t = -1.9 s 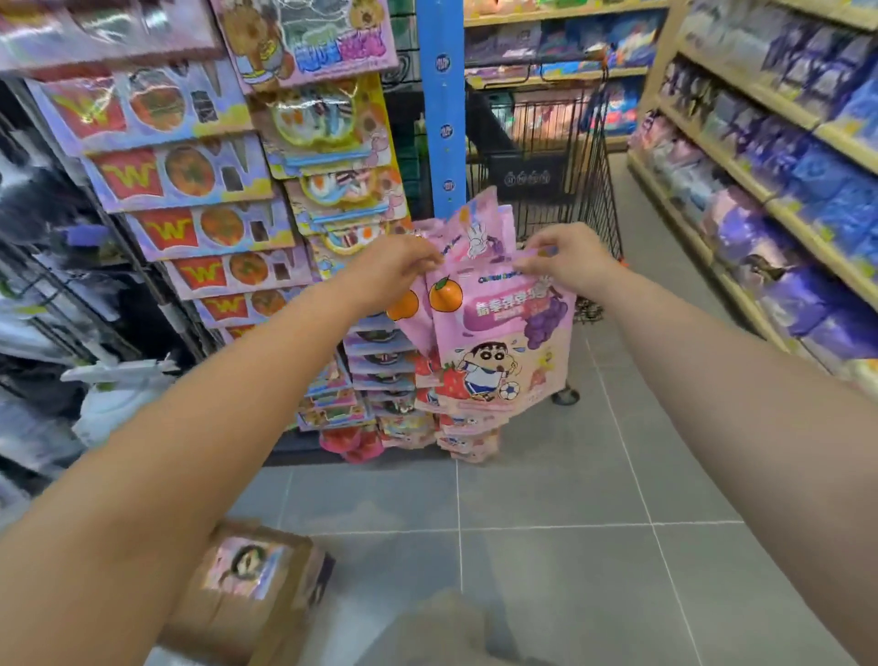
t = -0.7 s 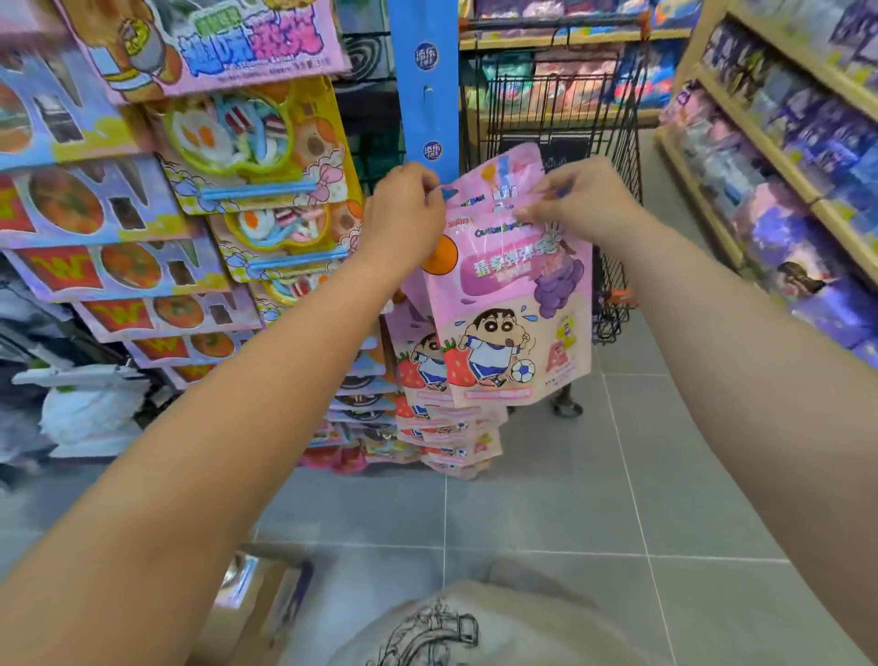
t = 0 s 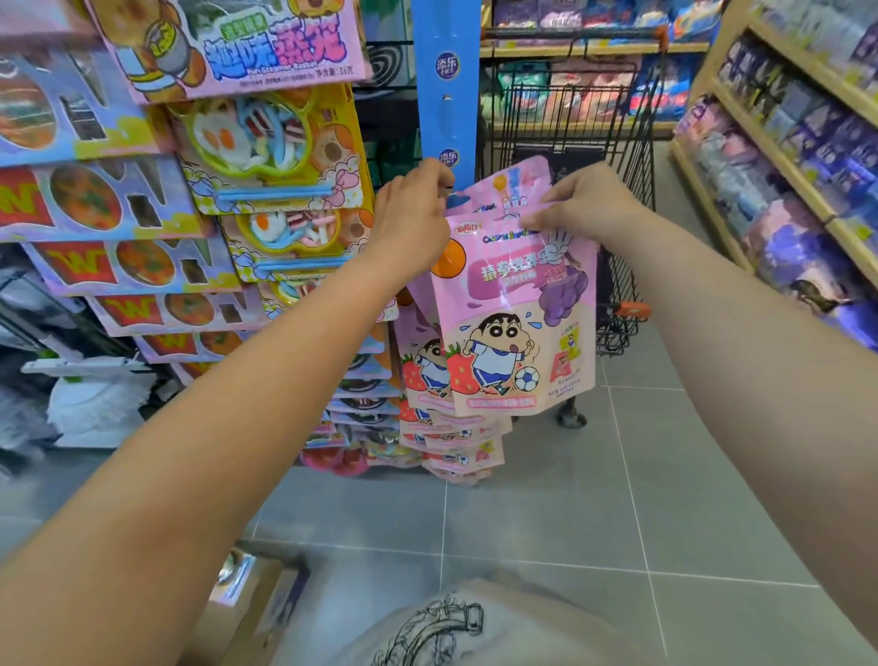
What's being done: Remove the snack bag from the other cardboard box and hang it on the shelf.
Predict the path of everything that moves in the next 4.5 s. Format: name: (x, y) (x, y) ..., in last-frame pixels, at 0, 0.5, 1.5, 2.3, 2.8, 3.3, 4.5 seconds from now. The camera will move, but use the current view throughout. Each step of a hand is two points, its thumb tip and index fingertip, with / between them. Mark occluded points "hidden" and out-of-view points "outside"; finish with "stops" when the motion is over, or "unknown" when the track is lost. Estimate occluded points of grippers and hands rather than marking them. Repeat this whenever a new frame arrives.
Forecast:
pink cartoon snack bag: (514, 313) (509, 347) (487, 232) (492, 250) stops
pink cartoon snack bag: (501, 189) (462, 362) stops
pink candy pack with black bowl: (230, 574) (230, 574) (230, 574) (230, 574) (230, 574) (223, 569) (93, 486)
left hand: (428, 204)/(445, 183) (415, 236)/(432, 167) (423, 153)/(426, 76) (196, 449)/(222, 422) outside/(12, 614) (149, 616)/(154, 608) outside
right hand: (517, 221)/(529, 212) (503, 273)/(520, 268) (479, 93)/(506, 98) (226, 402)/(234, 395) (89, 541)/(94, 541) (198, 574)/(201, 569) (38, 507)/(46, 489)

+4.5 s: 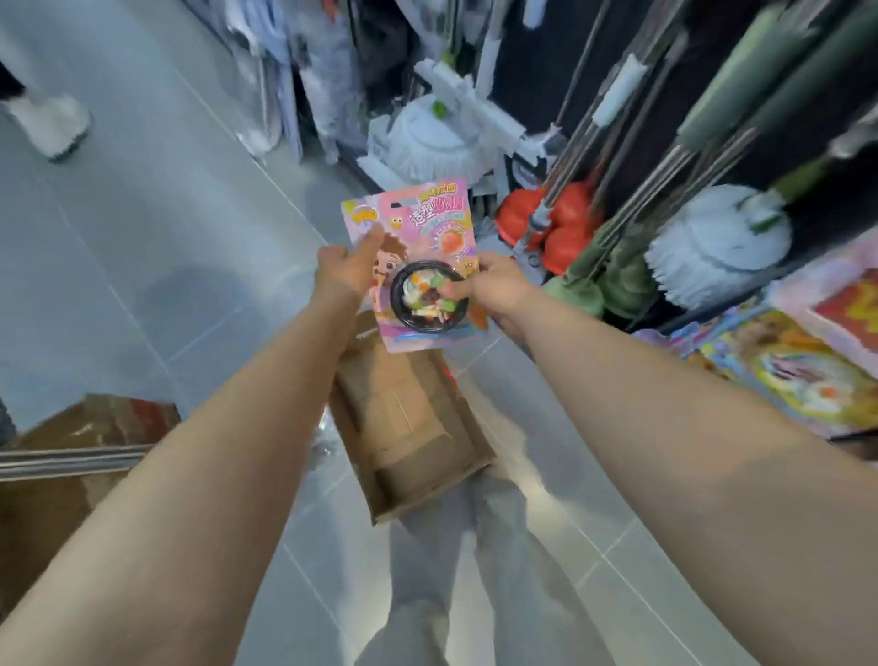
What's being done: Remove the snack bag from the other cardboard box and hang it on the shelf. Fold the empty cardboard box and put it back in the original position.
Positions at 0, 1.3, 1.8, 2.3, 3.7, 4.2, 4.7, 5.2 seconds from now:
open brown cardboard box: (405, 419) (405, 419) (405, 419) (405, 419) (405, 419) (405, 419) (390, 401) (376, 373)

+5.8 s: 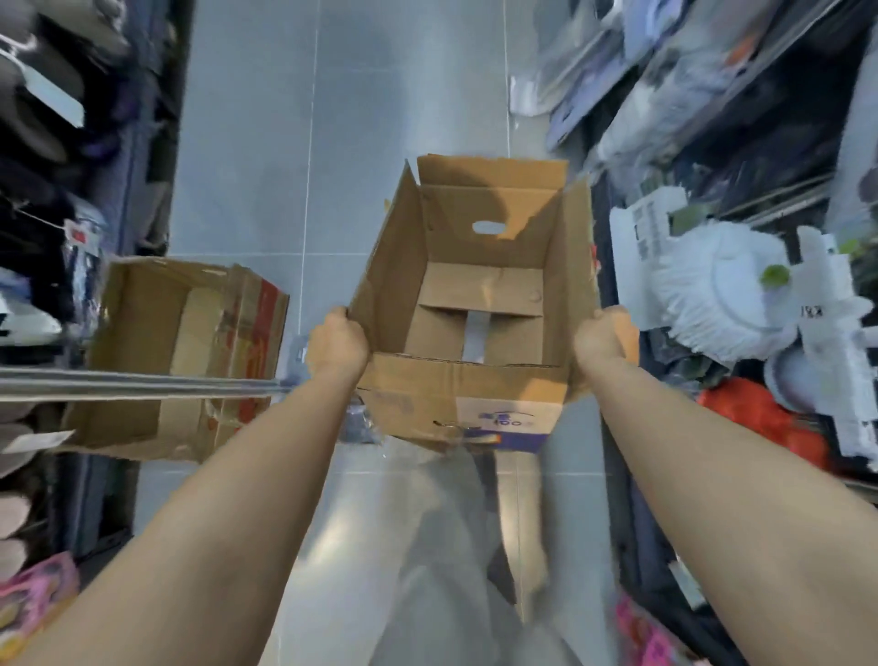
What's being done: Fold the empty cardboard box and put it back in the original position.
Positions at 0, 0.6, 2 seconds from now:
open brown cardboard box: (477, 305) (326, 73) (196, 167)
left hand: (338, 329)/(345, 318) (187, 90)/(196, 96) (178, 238)/(184, 244)
right hand: (598, 325)/(587, 324) (416, 34)/(422, 41) (231, 215)/(222, 208)

